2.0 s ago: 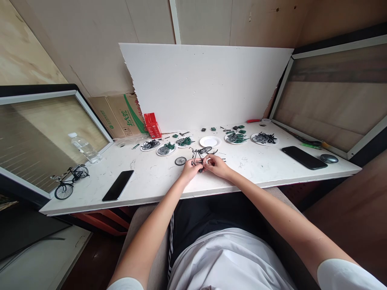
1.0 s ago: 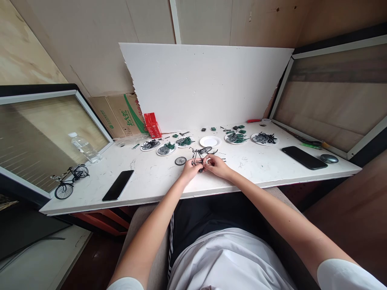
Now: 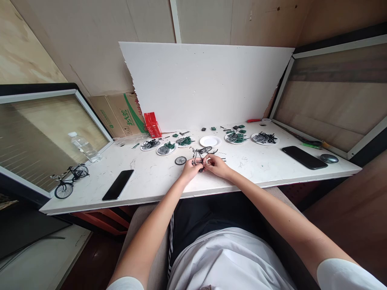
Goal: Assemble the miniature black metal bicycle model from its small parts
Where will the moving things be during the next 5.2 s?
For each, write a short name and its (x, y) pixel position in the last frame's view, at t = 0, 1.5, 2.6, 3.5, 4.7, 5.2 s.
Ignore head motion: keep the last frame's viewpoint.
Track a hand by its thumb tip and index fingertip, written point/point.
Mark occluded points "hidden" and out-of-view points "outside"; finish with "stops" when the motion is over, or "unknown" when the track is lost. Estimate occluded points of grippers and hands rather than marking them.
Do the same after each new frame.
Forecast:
miniature black bicycle model, partly assembled: (199, 157) (198, 156) (198, 156) (189, 154) (193, 154) (194, 155)
left hand: (205, 165)/(206, 162) (206, 164)/(205, 161) (207, 164)/(205, 161) (200, 157)/(197, 155) (200, 160)/(199, 154) (201, 160)/(199, 155)
right hand: (204, 166)/(204, 164) (203, 164)/(203, 159) (204, 164)/(204, 159) (207, 157)/(205, 155) (204, 162)/(201, 161) (205, 162)/(202, 162)

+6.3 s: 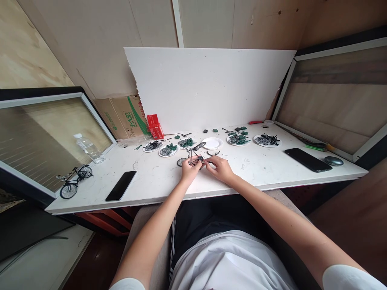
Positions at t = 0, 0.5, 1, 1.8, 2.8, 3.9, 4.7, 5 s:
right hand: (207, 163)/(204, 163) (207, 164)/(205, 164) (207, 164)/(206, 164) (207, 163)/(207, 163) (207, 162)/(210, 165) (207, 161)/(213, 166) (206, 164)/(209, 164) (207, 163)/(209, 164)

